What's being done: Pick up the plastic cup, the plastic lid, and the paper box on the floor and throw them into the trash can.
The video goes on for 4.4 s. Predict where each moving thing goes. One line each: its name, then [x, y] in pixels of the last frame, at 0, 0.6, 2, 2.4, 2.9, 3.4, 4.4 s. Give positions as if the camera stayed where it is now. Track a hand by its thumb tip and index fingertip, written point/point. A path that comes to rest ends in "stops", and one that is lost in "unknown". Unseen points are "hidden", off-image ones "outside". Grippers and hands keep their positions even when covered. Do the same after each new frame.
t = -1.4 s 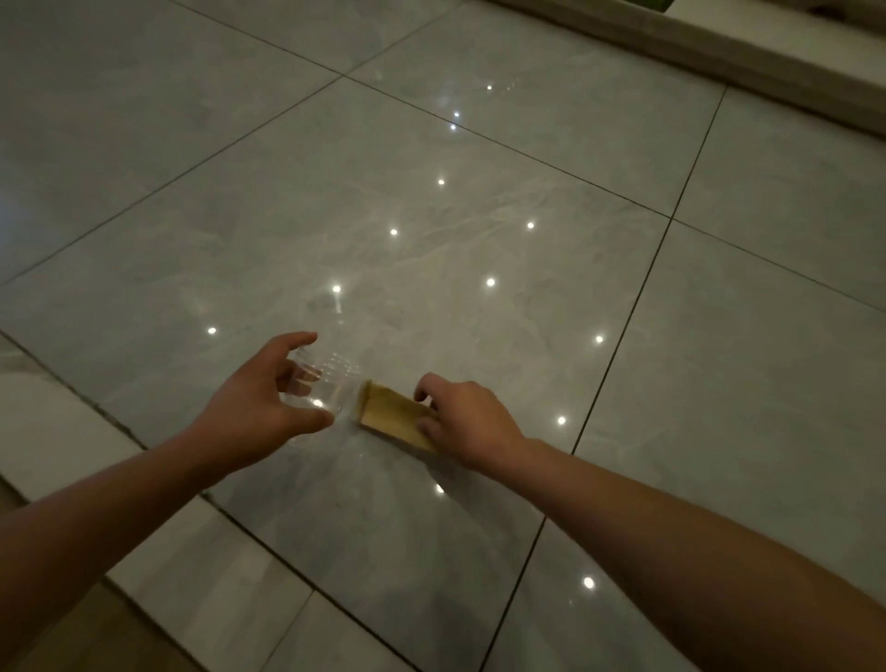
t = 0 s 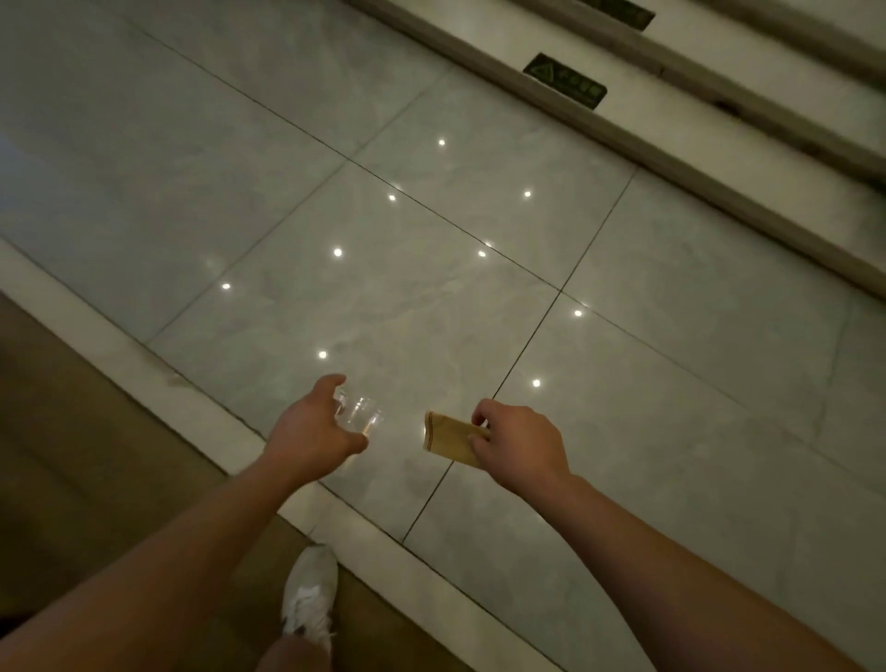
clear plastic cup: [357, 412] [27, 566] outside outside outside outside outside
brown paper box: [455, 438] [282, 467] outside outside outside outside outside
left hand: [368, 443]/[339, 376] [40, 619]/outside outside outside outside outside outside
right hand: [476, 433]/[476, 424] [321, 435]/[324, 421] outside outside outside outside outside

